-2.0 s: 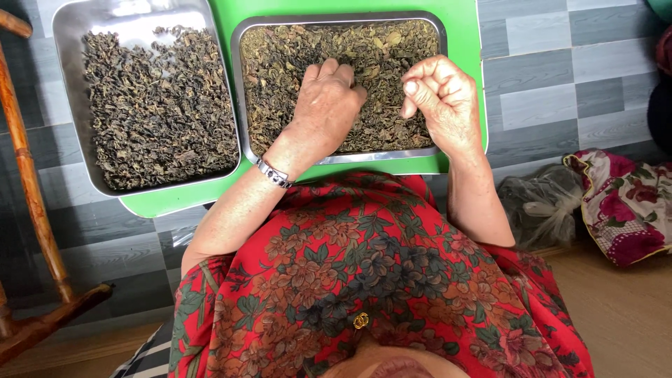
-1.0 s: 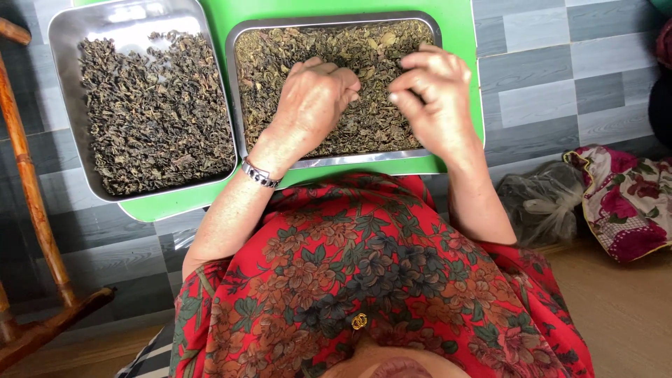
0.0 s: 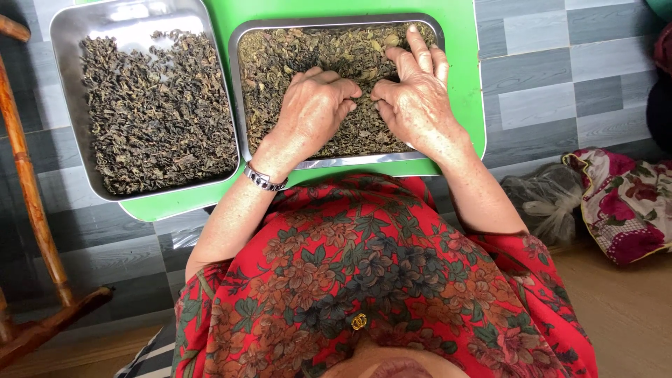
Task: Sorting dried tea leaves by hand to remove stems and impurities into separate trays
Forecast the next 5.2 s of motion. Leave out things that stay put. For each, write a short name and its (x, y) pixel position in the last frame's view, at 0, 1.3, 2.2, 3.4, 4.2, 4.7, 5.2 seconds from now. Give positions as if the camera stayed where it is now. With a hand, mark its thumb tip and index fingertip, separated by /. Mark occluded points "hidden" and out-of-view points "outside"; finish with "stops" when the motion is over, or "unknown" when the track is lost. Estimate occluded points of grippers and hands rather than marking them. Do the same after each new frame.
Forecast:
left hand: (345, 103)/(355, 94) (190, 86)/(183, 100) (176, 113)/(166, 103) (300, 125)/(302, 118) (320, 80)/(311, 66) (336, 114)/(349, 100) (341, 123)/(351, 110)
right hand: (385, 104)/(380, 95) (369, 99)/(376, 103) (359, 121)/(345, 111) (356, 119)/(348, 111) (386, 85)/(383, 83) (390, 110)/(384, 103) (392, 109)/(385, 91)

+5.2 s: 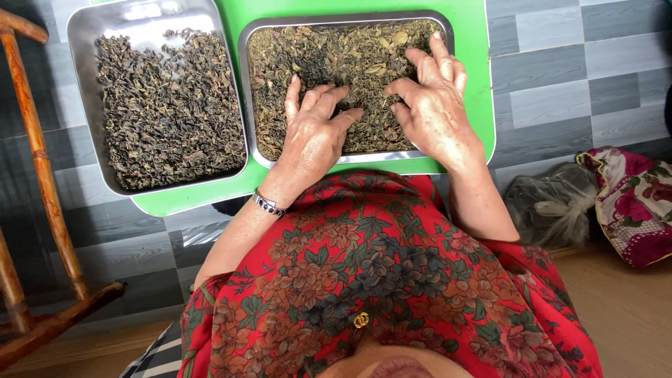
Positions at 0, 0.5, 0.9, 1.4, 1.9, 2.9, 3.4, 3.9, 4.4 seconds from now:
left hand: (348, 125)/(358, 111) (346, 126)/(358, 112) (348, 127)/(355, 113) (348, 124)/(359, 114) (376, 114)/(383, 95) (221, 96)/(211, 97) (210, 115)/(197, 100) (208, 116)/(196, 103) (330, 153)/(323, 134)
right hand: (399, 111)/(392, 92) (403, 114)/(396, 113) (393, 125)/(386, 110) (385, 101)/(384, 95) (381, 108)/(376, 104) (366, 116)/(363, 116) (365, 126)/(358, 120) (365, 116)/(368, 115) (363, 131)/(361, 131)

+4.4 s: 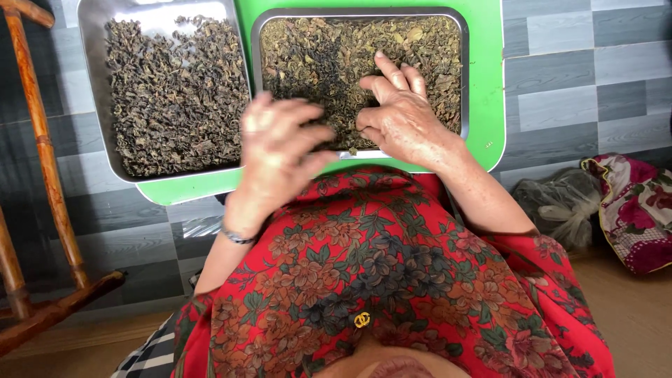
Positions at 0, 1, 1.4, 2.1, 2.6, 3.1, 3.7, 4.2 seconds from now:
left hand: (338, 153)/(331, 134) (350, 143)/(352, 138) (360, 121)/(363, 93) (320, 103)/(319, 99) (205, 104)/(195, 88) (367, 120)/(372, 112) (361, 128)/(364, 100) (362, 131)/(359, 104)
right hand: (371, 131)/(369, 132) (378, 100)/(376, 100) (381, 107)/(377, 103) (399, 93)/(400, 87) (396, 122)/(387, 107) (407, 113)/(396, 101) (394, 118)/(385, 110) (392, 108)/(390, 105)

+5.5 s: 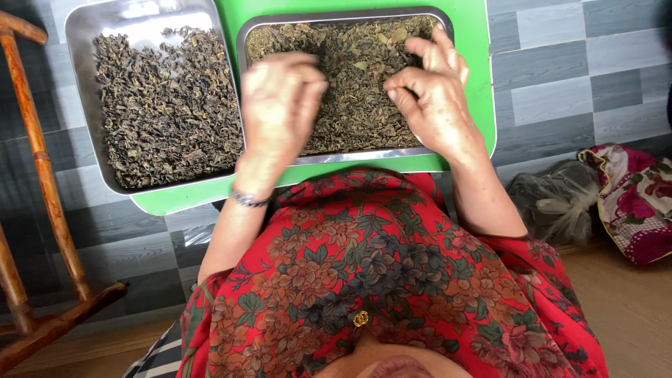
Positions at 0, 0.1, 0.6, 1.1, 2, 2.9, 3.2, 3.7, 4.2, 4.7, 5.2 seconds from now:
left hand: (323, 79)/(317, 84) (280, 70)/(275, 79) (161, 107)/(150, 104) (183, 91)/(173, 90) (370, 117)/(367, 96) (368, 102)/(365, 95) (254, 82)/(247, 79) (186, 99)/(167, 81) (254, 89)/(251, 81) (332, 105)/(334, 97) (384, 114)/(373, 103)
right hand: (392, 95)/(390, 93) (394, 96)/(392, 91) (393, 102)/(389, 105) (388, 98)/(388, 93) (389, 94)/(383, 90) (372, 96)/(372, 59) (378, 112)/(377, 111) (384, 104)/(385, 108) (359, 105)/(361, 111) (394, 79)/(389, 82) (397, 79)/(389, 88)

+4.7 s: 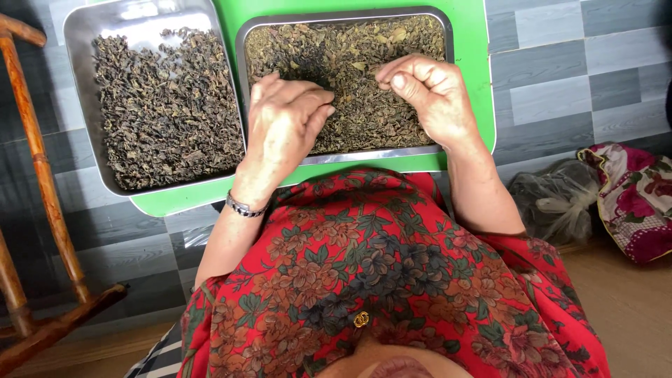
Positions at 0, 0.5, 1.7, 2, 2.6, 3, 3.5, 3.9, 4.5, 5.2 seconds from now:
left hand: (330, 107)/(331, 99) (381, 115)/(370, 104) (179, 106)/(169, 99) (176, 106)/(166, 96) (260, 95)/(256, 94) (330, 102)/(334, 98) (361, 103)/(368, 100) (363, 103)/(364, 99) (353, 94)/(360, 90) (187, 127)/(180, 119)
right hand: (391, 80)/(386, 83) (394, 80)/(386, 89) (364, 102)/(362, 111) (361, 108)/(354, 106) (367, 103)/(368, 102) (383, 95)/(385, 98) (393, 100)/(389, 91) (396, 100)/(394, 92) (384, 104)/(382, 95) (351, 155)/(358, 149)

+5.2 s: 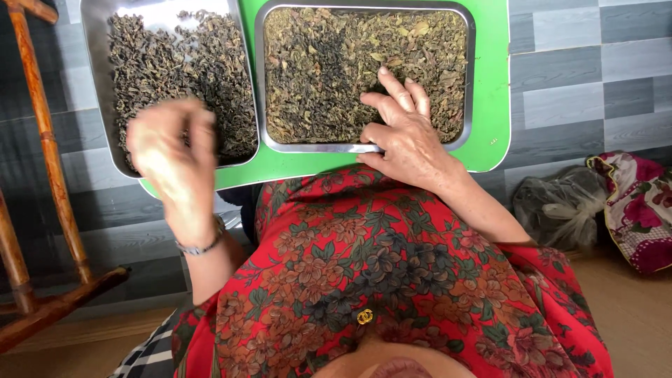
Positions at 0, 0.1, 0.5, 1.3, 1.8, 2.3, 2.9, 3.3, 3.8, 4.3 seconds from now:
shallow steel tray of greenish tea leaves: (365, 76) (365, 73) (365, 69) (367, 71) (362, 73) (362, 71) (368, 98) stops
left hand: (203, 114)/(197, 106) (268, 147)/(280, 155) (334, 155)/(335, 148) (337, 161)/(340, 149) (304, 177)/(314, 169) (314, 153)/(311, 155) (321, 128)/(330, 118) (325, 138)/(327, 136) (340, 130)/(344, 123) (363, 126)/(365, 120)
right hand: (365, 152)/(373, 146) (363, 148)/(372, 142) (376, 155)/(381, 132) (408, 134)/(422, 110) (419, 124)/(427, 109) (377, 155)/(374, 132) (407, 135)/(414, 126) (408, 103)/(402, 89) (411, 91)/(414, 95) (407, 97)/(407, 97)

